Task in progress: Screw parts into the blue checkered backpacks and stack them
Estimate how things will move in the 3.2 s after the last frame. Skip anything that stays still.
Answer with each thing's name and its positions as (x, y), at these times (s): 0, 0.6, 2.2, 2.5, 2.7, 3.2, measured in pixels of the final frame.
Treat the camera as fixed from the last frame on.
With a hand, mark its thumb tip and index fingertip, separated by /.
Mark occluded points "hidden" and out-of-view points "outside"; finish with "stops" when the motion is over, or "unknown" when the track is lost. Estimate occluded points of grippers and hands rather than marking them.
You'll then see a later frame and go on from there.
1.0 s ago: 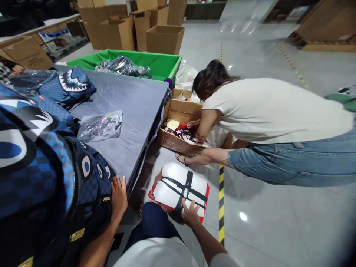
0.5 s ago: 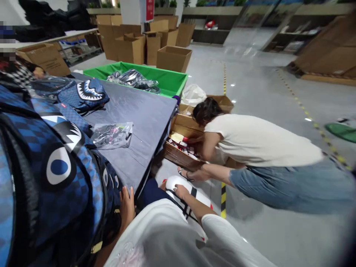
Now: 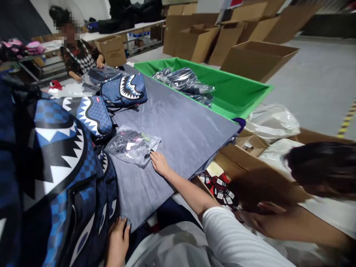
green screwdriver: hidden hidden (179, 164) (177, 166) (176, 166) (172, 177)
clear plastic bag of parts: (133, 145) (140, 155) (170, 130) (173, 132) stops
left hand: (126, 223)/(127, 218) (146, 171)/(147, 170) (178, 148)/(168, 134) unknown
right hand: (153, 160)/(150, 155) (156, 179)/(154, 172) (180, 171)/(181, 163) (178, 170)/(180, 167) (178, 170)/(180, 168) (167, 183)/(165, 174)

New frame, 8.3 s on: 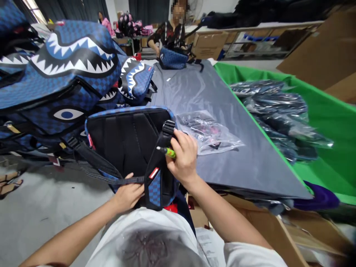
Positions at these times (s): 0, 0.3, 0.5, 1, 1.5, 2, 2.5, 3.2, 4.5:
blue checkered shark backpack: (132, 154) (135, 152) (141, 157) (140, 166) (157, 163) (164, 139) (185, 130) (155, 141) (151, 139)
green screwdriver: (169, 152) (154, 165) (175, 149) (179, 158) (196, 155) (211, 147) (246, 151) (221, 158) (198, 154)
left hand: (140, 191)/(146, 184) (135, 161)/(134, 147) (136, 168)/(137, 154) (176, 147)/(169, 139) (177, 128)/(175, 122) unknown
right hand: (174, 152)/(171, 139) (157, 158)/(152, 145) (172, 154)/(170, 151) (176, 159)/(180, 148) (193, 158)/(197, 150) (206, 152)/(212, 140) (239, 156)/(229, 149) (207, 148)/(204, 148) (185, 148)/(184, 152)

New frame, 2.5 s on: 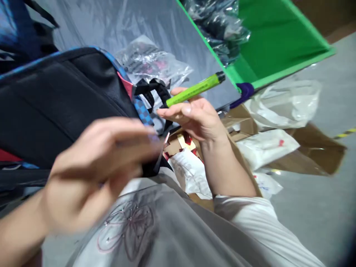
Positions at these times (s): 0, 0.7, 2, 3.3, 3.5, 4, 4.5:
blue checkered shark backpack: (67, 111) (85, 129) (76, 131) (77, 131) (77, 131) (61, 162) (118, 170)
green screwdriver: (194, 90) (170, 112) (146, 117) (147, 117) (145, 119) (148, 163) (125, 162)
left hand: (129, 159)/(151, 135) (134, 125)/(127, 116) (128, 126)/(123, 122) (128, 125)/(121, 122) (128, 124)/(121, 121) (111, 144)/(91, 127) (84, 131)/(69, 88)
right hand: (186, 105)/(175, 94) (151, 106)/(149, 105) (129, 117)/(131, 122) (129, 117)/(131, 123) (129, 117)/(130, 123) (112, 152)/(96, 126) (107, 153)/(82, 151)

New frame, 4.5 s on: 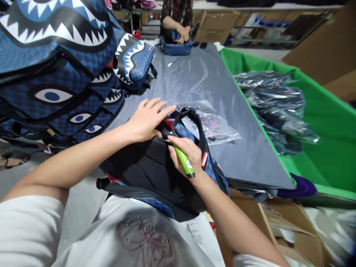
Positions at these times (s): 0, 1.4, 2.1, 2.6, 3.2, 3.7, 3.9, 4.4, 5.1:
blue checkered shark backpack: (161, 167) (164, 156) (160, 155) (159, 154) (157, 153) (160, 154) (160, 156) (161, 161) (159, 162)
green screwdriver: (183, 159) (176, 136) (171, 136) (173, 138) (170, 138) (170, 138) (170, 139) (155, 140) (150, 140)
left hand: (161, 131)/(175, 108) (163, 128)/(173, 110) (162, 125)/(170, 110) (162, 126)/(169, 110) (163, 127)/(171, 110) (162, 126)/(170, 110) (161, 128)/(170, 110) (142, 137)/(158, 106) (132, 130)/(145, 108)
right hand: (171, 149)/(166, 138) (171, 137)/(166, 134) (167, 137)/(161, 134) (167, 137)/(162, 135) (166, 138)/(163, 134) (164, 137)/(163, 134) (163, 138)/(162, 135) (152, 140)/(149, 136) (146, 139)/(144, 136)

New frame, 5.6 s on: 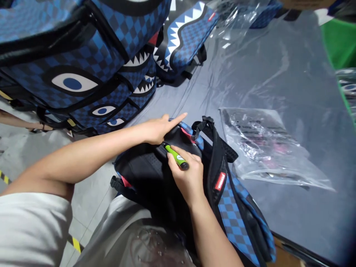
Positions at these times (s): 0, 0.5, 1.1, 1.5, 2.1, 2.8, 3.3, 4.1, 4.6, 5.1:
blue checkered shark backpack: (186, 189) (182, 185) (181, 185) (182, 185) (181, 186) (182, 183) (182, 189) (192, 189) (188, 189) (186, 193)
green screwdriver: (176, 156) (175, 155) (174, 155) (174, 154) (178, 156) (175, 154) (194, 159) (256, 169) (283, 173) outside
clear plastic bag of parts: (268, 147) (268, 147) (268, 147) (268, 147) (268, 147) (268, 147) (268, 147) (270, 139) (272, 141) (276, 145)
left hand: (161, 137)/(186, 114) (161, 136)/(185, 114) (161, 137)/(185, 115) (161, 136)/(184, 115) (161, 136)/(184, 115) (162, 136)/(184, 114) (171, 136)/(189, 111) (174, 138)/(193, 113) (176, 139)/(192, 114) (173, 142)/(194, 115)
right hand: (170, 154)/(169, 148) (168, 154)/(165, 147) (169, 154)/(166, 147) (168, 153)/(165, 146) (170, 155)/(168, 147) (169, 153)/(165, 145) (187, 159)/(183, 155) (279, 164)/(287, 160) (283, 173)/(280, 171) (343, 192)/(334, 189)

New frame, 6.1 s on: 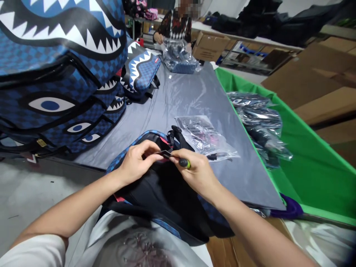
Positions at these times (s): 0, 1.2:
green screwdriver: (182, 162) (142, 148)
left hand: (159, 153)/(155, 147) (137, 155)/(134, 141)
right hand: (176, 156)/(170, 156) (144, 149)/(140, 149)

